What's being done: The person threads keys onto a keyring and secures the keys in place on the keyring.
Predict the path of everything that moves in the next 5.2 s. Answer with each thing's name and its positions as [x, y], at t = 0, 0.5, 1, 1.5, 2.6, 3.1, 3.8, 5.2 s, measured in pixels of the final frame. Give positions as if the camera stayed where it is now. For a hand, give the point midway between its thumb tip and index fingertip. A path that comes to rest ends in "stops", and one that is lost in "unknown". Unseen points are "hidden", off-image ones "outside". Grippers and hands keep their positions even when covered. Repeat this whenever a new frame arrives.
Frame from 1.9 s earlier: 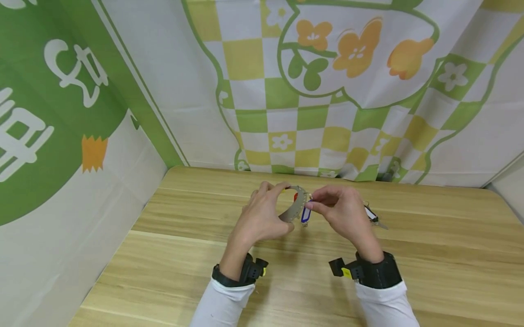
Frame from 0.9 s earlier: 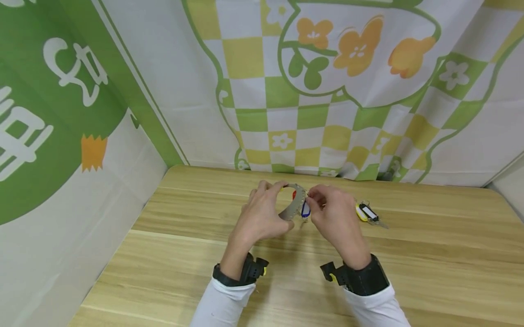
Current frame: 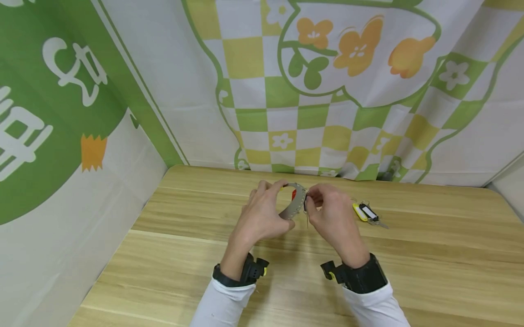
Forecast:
gray perforated metal keyring plate: [296, 202] [295, 201] [298, 202] [297, 204] [300, 210] [301, 215] [300, 210] [299, 206]
key with blue tag: [306, 208] [306, 207] [306, 208] [308, 206] [312, 213] [314, 217] [311, 212] [312, 208]
left hand: [283, 200] [282, 199] [284, 200] [283, 200] [285, 208] [286, 210] [286, 206] [286, 203]

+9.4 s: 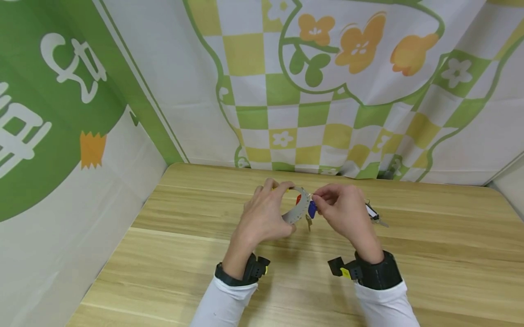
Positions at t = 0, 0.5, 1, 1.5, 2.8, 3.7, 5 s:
key with black tag: [373, 213] [373, 213] [373, 213] [373, 213] [373, 213] [363, 204] [363, 202]
right hand: [305, 197] [304, 196] [304, 196] [303, 194] [351, 193] [358, 198] [357, 193]

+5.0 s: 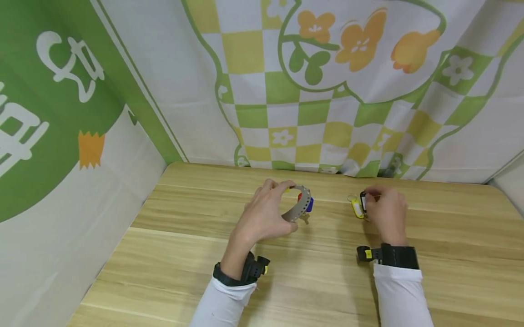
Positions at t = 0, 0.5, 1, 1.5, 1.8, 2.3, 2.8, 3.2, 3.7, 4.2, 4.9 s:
key with black tag: [363, 202] [363, 195] [345, 196] [324, 209] [319, 209] [318, 208] [317, 209] [316, 210] [308, 215] stops
right hand: [357, 191] [356, 182] [337, 182] [316, 193] [311, 194] [311, 193] [311, 194] [310, 194] [305, 200] stops

